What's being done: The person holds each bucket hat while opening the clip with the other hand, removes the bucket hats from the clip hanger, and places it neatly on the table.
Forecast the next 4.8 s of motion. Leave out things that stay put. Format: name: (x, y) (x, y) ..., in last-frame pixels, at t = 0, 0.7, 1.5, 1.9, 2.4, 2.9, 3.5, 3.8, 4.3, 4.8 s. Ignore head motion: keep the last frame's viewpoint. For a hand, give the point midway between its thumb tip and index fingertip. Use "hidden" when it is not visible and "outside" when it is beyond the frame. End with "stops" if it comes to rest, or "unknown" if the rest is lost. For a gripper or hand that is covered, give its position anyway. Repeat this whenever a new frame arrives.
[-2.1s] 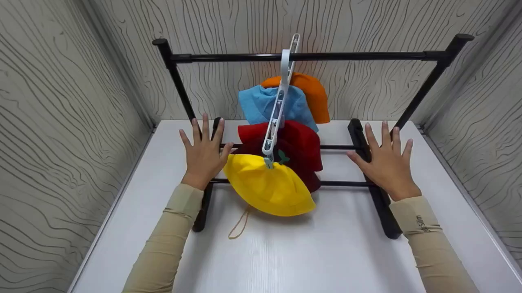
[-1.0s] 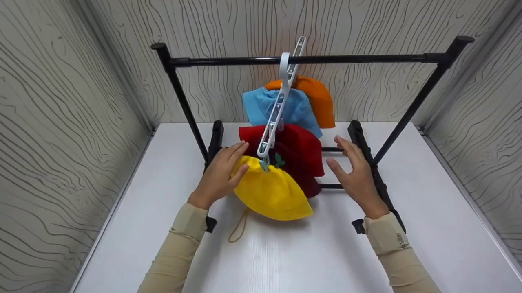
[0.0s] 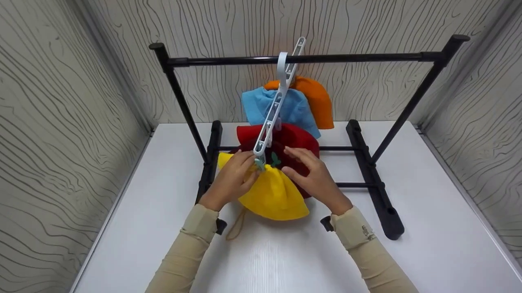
yellow bucket hat: (270, 192) (277, 192) (281, 192) (283, 193) (282, 194) (283, 194) (283, 194) (282, 195) (280, 195) (277, 196)
left hand: (267, 172) (282, 175) (288, 177) (290, 177) (290, 177) (291, 177) (291, 177) (290, 178) (287, 178) (283, 178)

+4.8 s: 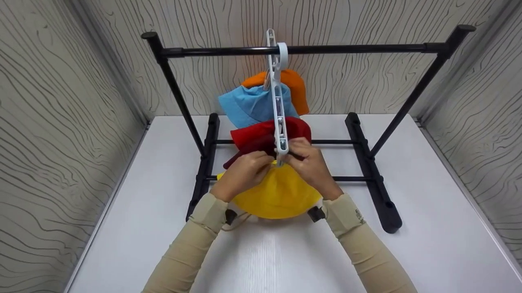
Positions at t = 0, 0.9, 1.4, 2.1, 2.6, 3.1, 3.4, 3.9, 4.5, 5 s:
yellow bucket hat: (275, 191) (267, 194) (262, 195) (242, 194) (230, 194) (224, 194) (220, 194) (207, 192) (195, 189) (188, 184)
left hand: (281, 172) (279, 174) (273, 175) (254, 173) (240, 174) (231, 174) (225, 174) (211, 171) (194, 170) (183, 166)
right hand: (285, 158) (286, 156) (284, 161) (288, 162) (293, 163) (297, 164) (298, 162) (298, 162) (300, 162) (305, 161)

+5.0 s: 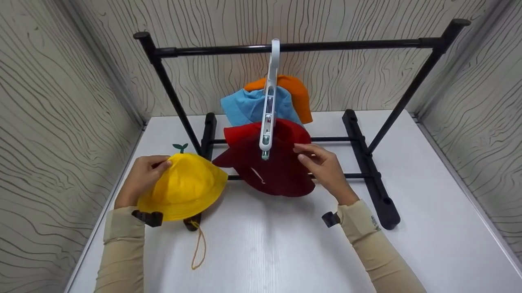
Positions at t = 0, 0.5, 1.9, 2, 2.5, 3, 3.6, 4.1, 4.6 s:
yellow bucket hat: (184, 187) (180, 182) (173, 191) stops
left hand: (180, 167) (165, 164) (160, 169) (162, 169) (174, 163) (200, 152) (228, 147) (244, 147) (253, 145)
right hand: (303, 159) (306, 159) (310, 160) (311, 160) (312, 160) (313, 158) (310, 153) (307, 149) (302, 145)

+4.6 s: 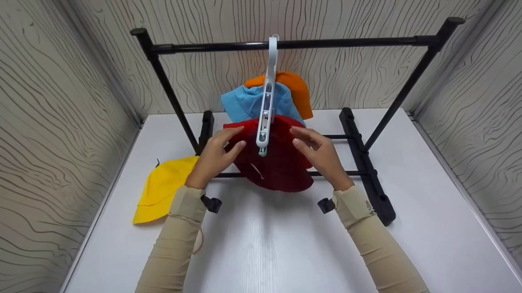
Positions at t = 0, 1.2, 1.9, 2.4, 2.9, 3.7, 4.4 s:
left hand: (251, 142) (265, 142) (274, 143) stops
right hand: (299, 142) (283, 134) (281, 133) (283, 132) stops

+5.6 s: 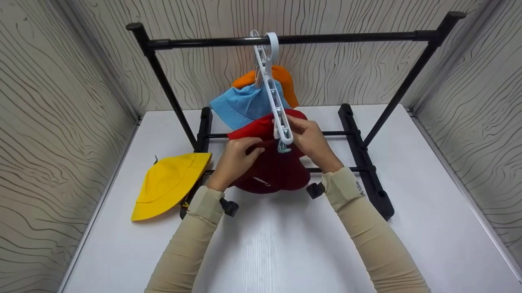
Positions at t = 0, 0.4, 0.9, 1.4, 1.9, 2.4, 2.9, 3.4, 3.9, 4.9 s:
maroon bucket hat: (269, 167) (267, 172) (264, 176) (260, 180) (255, 182) (248, 182) (244, 182) (240, 182) (236, 182) (233, 180)
left hand: (270, 153) (269, 157) (265, 163) (259, 166) (252, 167) (242, 165) (234, 164) (227, 162) (221, 162) (213, 162)
right hand: (284, 129) (286, 129) (289, 129) (291, 133) (295, 137) (296, 138) (300, 139) (303, 139) stops

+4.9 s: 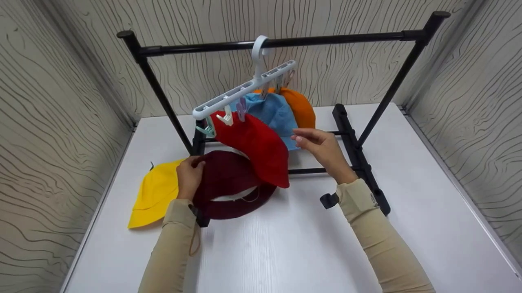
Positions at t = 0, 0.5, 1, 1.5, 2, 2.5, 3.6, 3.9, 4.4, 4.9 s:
left hand: (209, 166) (206, 166) (204, 166) (201, 164) (206, 147) (209, 125) (231, 112) (235, 112) (249, 114) (257, 117)
right hand: (301, 142) (302, 143) (304, 144) (304, 145) (302, 144) (296, 140) (281, 132) (279, 131) stops

